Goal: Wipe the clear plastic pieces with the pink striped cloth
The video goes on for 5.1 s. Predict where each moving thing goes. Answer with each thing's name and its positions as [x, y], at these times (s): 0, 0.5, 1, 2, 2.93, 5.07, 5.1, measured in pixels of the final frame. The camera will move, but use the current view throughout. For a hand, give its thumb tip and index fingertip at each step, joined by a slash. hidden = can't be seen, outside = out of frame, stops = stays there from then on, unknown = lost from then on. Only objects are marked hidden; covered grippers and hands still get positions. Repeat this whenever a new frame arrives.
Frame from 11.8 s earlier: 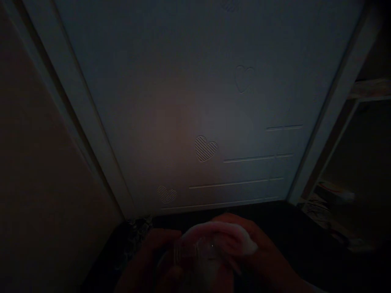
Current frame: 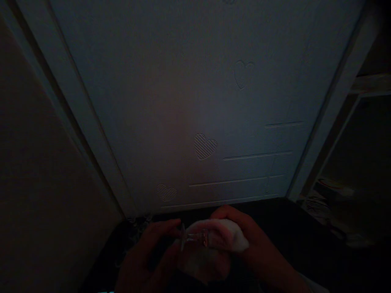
pink and white striped cloth: [215, 244] [212, 242] [213, 247] [208, 243] [206, 238] [229, 244] [229, 244]
small clear plastic goblet: [200, 238] [198, 238] [201, 237] [193, 231] [189, 229] [209, 242] [210, 242]
left hand: [178, 236]/[178, 225] [182, 238]/[184, 226] [181, 244]/[184, 224] [176, 231]/[175, 236] [178, 231]/[176, 238] [206, 248]/[206, 257] [206, 248]/[206, 257]
right hand: [205, 239]/[207, 234] [207, 242]/[205, 234] [203, 238]/[206, 231] [208, 235]/[204, 236] [209, 227]/[204, 231] [220, 236]/[215, 238] [221, 234]/[215, 237]

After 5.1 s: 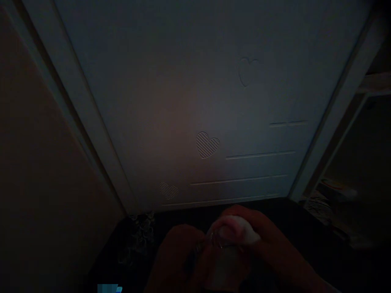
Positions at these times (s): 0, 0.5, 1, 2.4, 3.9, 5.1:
pink and white striped cloth: [231, 243] [222, 236] [216, 225] [211, 226] [209, 220] [212, 224]
small clear plastic goblet: [212, 240] [202, 234] [194, 226] [199, 225] [197, 225] [200, 232]
left hand: [208, 246]/[207, 255] [201, 236]/[200, 248] [186, 231]/[192, 241] [177, 236]/[190, 219] [183, 237]/[184, 225] [189, 243]/[194, 231]
right hand: [223, 233]/[217, 236] [217, 224]/[207, 222] [220, 215]/[207, 216] [205, 236]/[206, 214] [211, 224]/[210, 205] [206, 225]/[199, 211]

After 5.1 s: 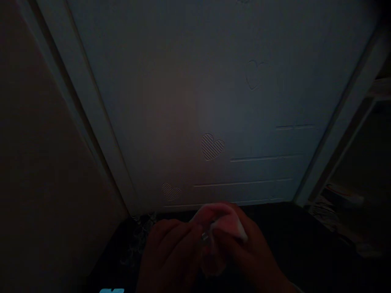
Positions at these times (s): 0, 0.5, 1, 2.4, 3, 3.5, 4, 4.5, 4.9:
pink and white striped cloth: [219, 228] [222, 233] [223, 236] [224, 256] [216, 243] [217, 247] [221, 244] stops
small clear plastic goblet: [206, 235] [206, 240] [202, 244] [206, 253] [197, 242] [203, 242] stops
left hand: [195, 247]/[200, 234] [200, 248]/[201, 235] [198, 247]/[197, 241] [189, 267]/[189, 245] [177, 249]/[178, 232] [185, 245]/[183, 232] [185, 235]/[186, 243] [185, 235]/[185, 244] [184, 235]/[185, 247]
right hand: [212, 228]/[205, 214] [218, 224]/[207, 218] [218, 227]/[207, 224] [204, 261]/[199, 248] [222, 233]/[204, 224] [212, 237]/[204, 236] [223, 239]/[201, 232] [215, 237]/[212, 242] [216, 239]/[212, 238]

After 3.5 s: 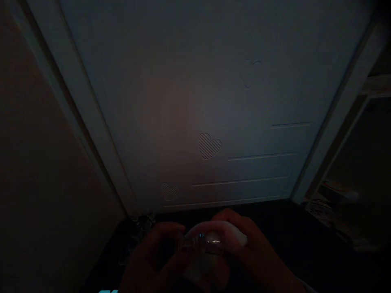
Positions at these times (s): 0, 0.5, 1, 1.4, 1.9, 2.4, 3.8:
left hand: [183, 245]/[181, 232] [183, 235]/[184, 243] [182, 235]/[183, 244] [182, 235]/[183, 247] [182, 234]/[182, 248] [183, 230]/[183, 245] [182, 230]/[185, 246]
right hand: [210, 237]/[202, 236] [220, 238]/[198, 232] [212, 236]/[209, 241] [213, 239]/[209, 237] [210, 243]/[210, 240] [210, 246]/[204, 238] [209, 237]/[209, 240]

